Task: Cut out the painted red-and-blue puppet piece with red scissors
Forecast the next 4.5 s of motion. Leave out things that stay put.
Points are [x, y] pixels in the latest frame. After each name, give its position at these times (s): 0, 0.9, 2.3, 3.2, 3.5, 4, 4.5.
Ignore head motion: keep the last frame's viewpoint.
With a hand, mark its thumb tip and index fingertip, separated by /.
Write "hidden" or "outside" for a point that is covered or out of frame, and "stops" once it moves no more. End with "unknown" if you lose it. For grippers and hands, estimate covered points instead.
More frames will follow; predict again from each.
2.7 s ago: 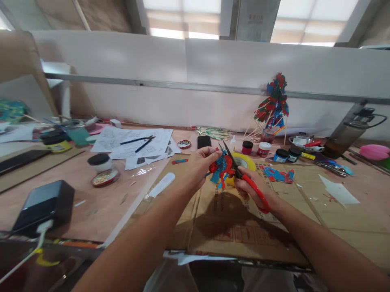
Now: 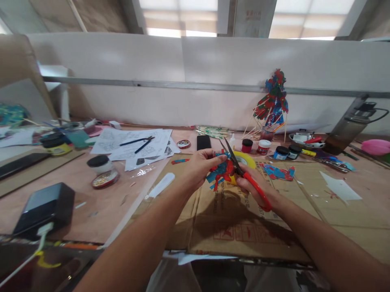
red-and-blue painted puppet piece: [221, 172] [218, 172] [211, 174] [223, 175] [230, 176] [239, 176] [235, 176]
left hand: [230, 157]/[224, 161] [230, 158]/[224, 160] [223, 163]/[219, 164] [231, 163]/[221, 161] stops

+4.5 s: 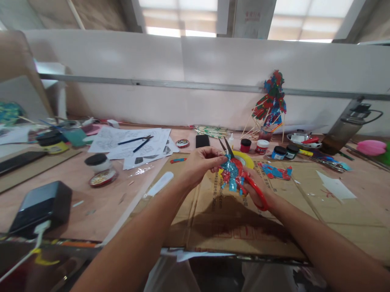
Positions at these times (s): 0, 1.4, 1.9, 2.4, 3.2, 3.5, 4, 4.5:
red-and-blue painted puppet piece: [233, 174] [240, 174] [241, 173] [237, 170] [200, 150] [203, 153] [202, 156] [210, 161]
scissors with red and yellow handles: [242, 173] [242, 175] [242, 175] [243, 174] [272, 199] [272, 200] [273, 197] [273, 197]
left hand: [230, 159]/[222, 160] [234, 162]/[223, 162] [234, 162]/[223, 163] [228, 158]/[220, 159] [199, 137]/[195, 140] [203, 140]/[198, 143] [205, 143]/[201, 144] [211, 149]/[207, 150]
right hand: [232, 182]/[228, 180] [231, 171]/[235, 179] [235, 187]/[242, 186] [233, 179]/[239, 184] [272, 203]/[262, 191] [267, 197]/[257, 189] [230, 201]/[226, 203] [268, 234]/[266, 237]

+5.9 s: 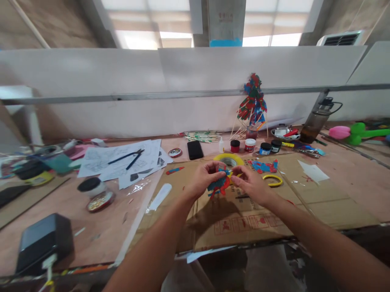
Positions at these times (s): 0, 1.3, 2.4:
red-and-blue painted puppet piece: [219, 182] [225, 166] [224, 168]
right hand: [229, 177]/[229, 175] [232, 171]/[232, 175] [240, 162]/[236, 168]

